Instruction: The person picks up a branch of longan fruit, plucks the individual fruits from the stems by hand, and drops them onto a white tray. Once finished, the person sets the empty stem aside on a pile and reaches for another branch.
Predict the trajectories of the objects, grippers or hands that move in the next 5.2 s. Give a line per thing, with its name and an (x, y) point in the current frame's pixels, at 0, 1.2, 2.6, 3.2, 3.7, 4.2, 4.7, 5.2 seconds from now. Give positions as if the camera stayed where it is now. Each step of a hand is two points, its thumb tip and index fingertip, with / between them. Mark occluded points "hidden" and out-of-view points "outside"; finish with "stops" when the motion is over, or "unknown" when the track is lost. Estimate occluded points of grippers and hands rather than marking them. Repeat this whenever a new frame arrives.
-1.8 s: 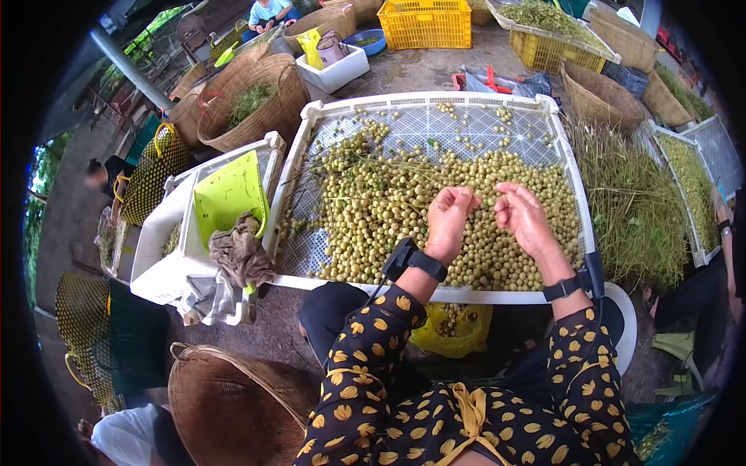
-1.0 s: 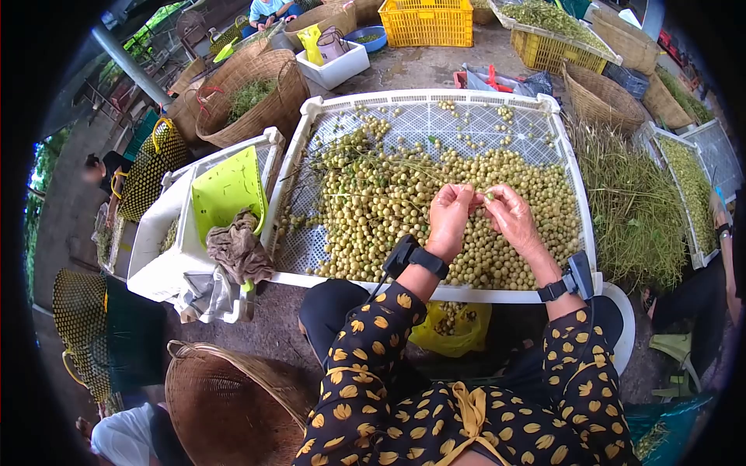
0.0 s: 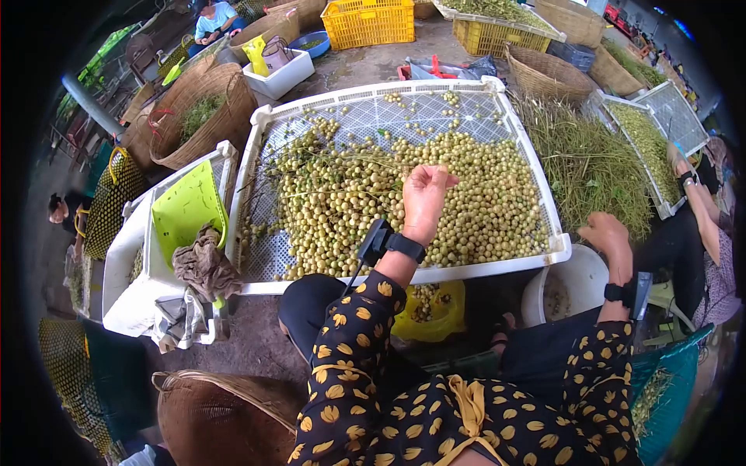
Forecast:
short longan twig: (449, 181) (426, 187) (445, 192) (457, 197) hidden hidden hidden hidden
long thin longan branch: (347, 157) (347, 157) (347, 157) (347, 157) (351, 171) (361, 156) (392, 158) (381, 150)
left hand: (444, 165)/(443, 176) (428, 181)/(430, 189) (453, 197)/(455, 202) (461, 211)/(448, 180) (356, 180)/(355, 191) (391, 160)/(394, 162) (431, 162)/(432, 174) (404, 141)/(411, 154)
right hand: (590, 228)/(594, 230) (464, 173)/(465, 173) (447, 194)/(445, 190) (462, 201)/(464, 202) (547, 137)/(545, 133) (464, 179)/(461, 171) (443, 185)/(434, 172) (458, 182)/(454, 160)

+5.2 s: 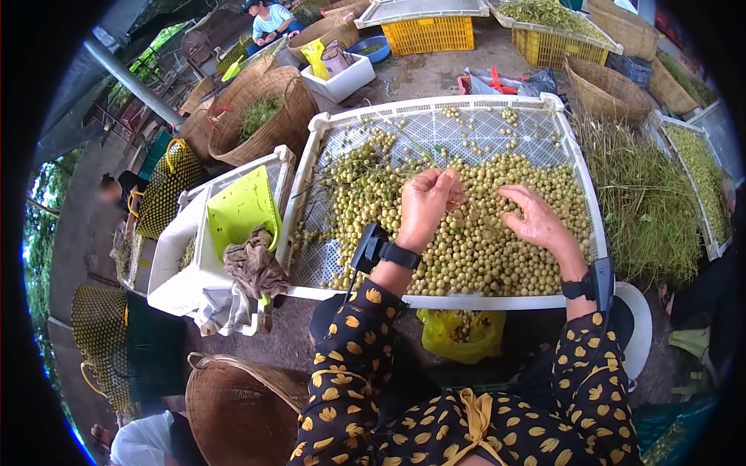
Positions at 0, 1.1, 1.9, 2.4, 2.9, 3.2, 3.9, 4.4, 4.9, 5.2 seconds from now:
long thin longan branch: (431, 175) (435, 178) (434, 177) (433, 185) (410, 177) (398, 171) (411, 175) (430, 177) (480, 208) (478, 202)
left hand: (453, 170)/(459, 183) (450, 175)/(457, 179) (444, 173)/(451, 178) (442, 172)/(450, 179) (444, 177)/(450, 186) (410, 167)/(420, 172) (439, 169)/(450, 176) (454, 175)/(460, 183) (499, 215)/(498, 204) (488, 204)/(489, 203)
right hand: (506, 214)/(505, 190) (503, 207)/(500, 201) (515, 206)/(513, 176) (497, 208)/(500, 211) (512, 204)/(518, 211) (535, 196)/(533, 200) (483, 203)/(477, 207) (524, 181)/(493, 196) (510, 188)/(487, 206) (494, 203)/(491, 208)

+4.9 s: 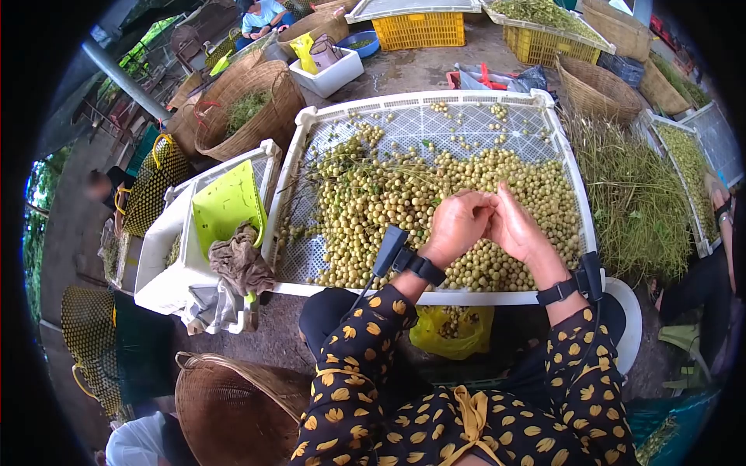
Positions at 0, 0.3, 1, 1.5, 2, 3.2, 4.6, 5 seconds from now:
long thin longan branch: (469, 203) (466, 197) (448, 184) (461, 194) (482, 204) (472, 198) (643, 225) (592, 261)
left hand: (487, 210)/(486, 198) (476, 198)/(478, 198) (465, 189)/(468, 195) (469, 195)/(472, 191) (477, 210)/(483, 206) (472, 200)/(469, 200) (653, 249)/(651, 255) (598, 259)/(598, 266)
right hand: (499, 182)/(475, 201) (482, 197)/(479, 203) (502, 188)/(487, 191) (497, 200)/(488, 185) (492, 200)/(484, 192) (483, 205)/(478, 197) (493, 243)/(488, 234) (496, 252)/(494, 245)

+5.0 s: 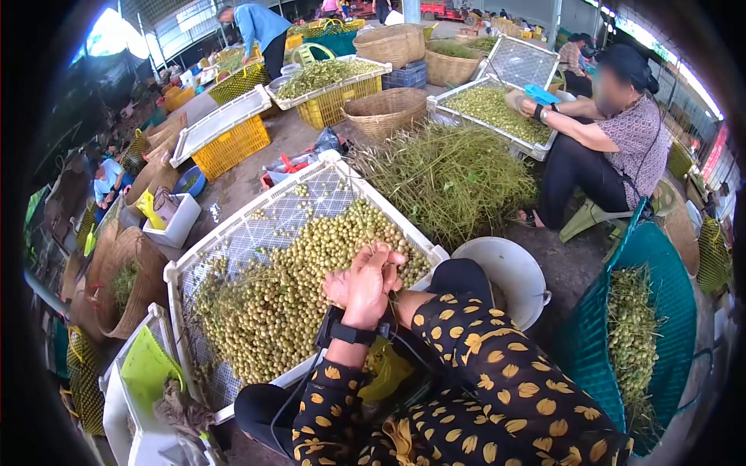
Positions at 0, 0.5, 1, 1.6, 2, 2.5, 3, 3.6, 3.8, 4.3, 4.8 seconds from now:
long thin longan branch: (380, 250) (370, 255) (316, 264) (314, 265) (283, 260) (287, 305) hidden hidden hidden hidden hidden
left hand: (384, 245)/(387, 250) (368, 249)/(374, 255) (308, 267)/(315, 267) (305, 262)/(312, 264) (292, 250)/(298, 250) (336, 328)/(335, 331) (332, 329)/(337, 335) (316, 305)/(320, 313) (321, 303)/(323, 311) (327, 300)/(327, 307) (331, 296)/(327, 299)
right hand: (336, 295)/(332, 292) (335, 298)/(336, 294) (330, 260)/(327, 256) (317, 262)/(316, 264) (327, 302)/(327, 296) (287, 298)/(302, 294) (273, 385)/(278, 368) (283, 385)/(289, 365) (289, 390)/(291, 370) (274, 395)/(277, 380) (289, 398)/(292, 383)

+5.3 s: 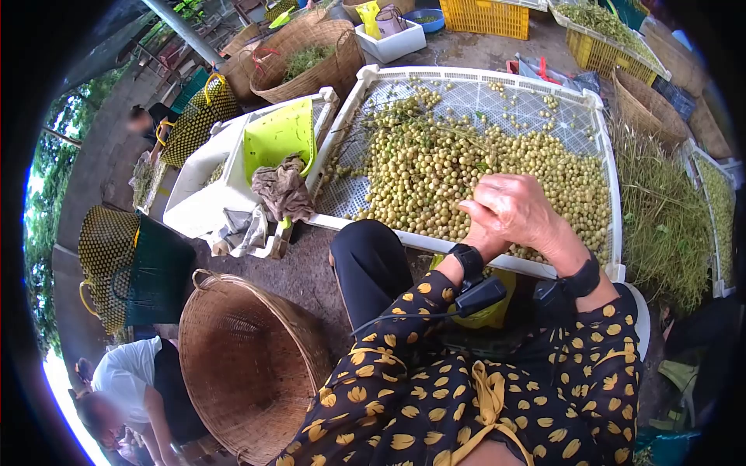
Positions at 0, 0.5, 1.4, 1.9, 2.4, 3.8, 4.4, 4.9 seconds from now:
long thin longan branch: hidden hidden hidden (514, 199) (515, 182) (463, 206) (450, 204) (442, 217)
left hand: (529, 214)/(522, 209) (513, 211)/(508, 212) (521, 207)/(519, 203) (520, 202)/(528, 213) (512, 177)/(523, 187) (451, 136)/(456, 135) (462, 143)/(468, 146) (474, 142)/(480, 149)
right hand: (469, 204)/(480, 203) (448, 203)/(462, 203) (429, 207)/(445, 209) (509, 186)/(507, 204) (520, 167)/(514, 178) (474, 222)/(475, 206) (470, 231)/(472, 215) (465, 244)/(469, 228)

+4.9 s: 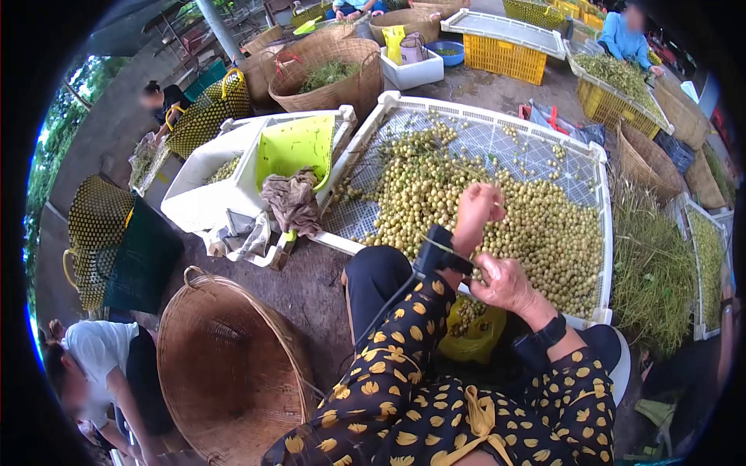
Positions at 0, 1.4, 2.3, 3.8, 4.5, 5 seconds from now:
long thin longan branch: (455, 253) (636, 213) hidden (476, 273) (476, 276) (463, 292)
left hand: (491, 186)/(495, 193) (491, 200)/(488, 205) (536, 225)/(536, 236) (465, 164)/(481, 170) (502, 193)/(496, 190) (506, 244)/(509, 237)
right hand: (473, 281)/(479, 266) (638, 229)/(641, 230) (557, 227)/(556, 224) (475, 274)/(479, 266) (477, 277)/(479, 277) (470, 294)/(471, 293)

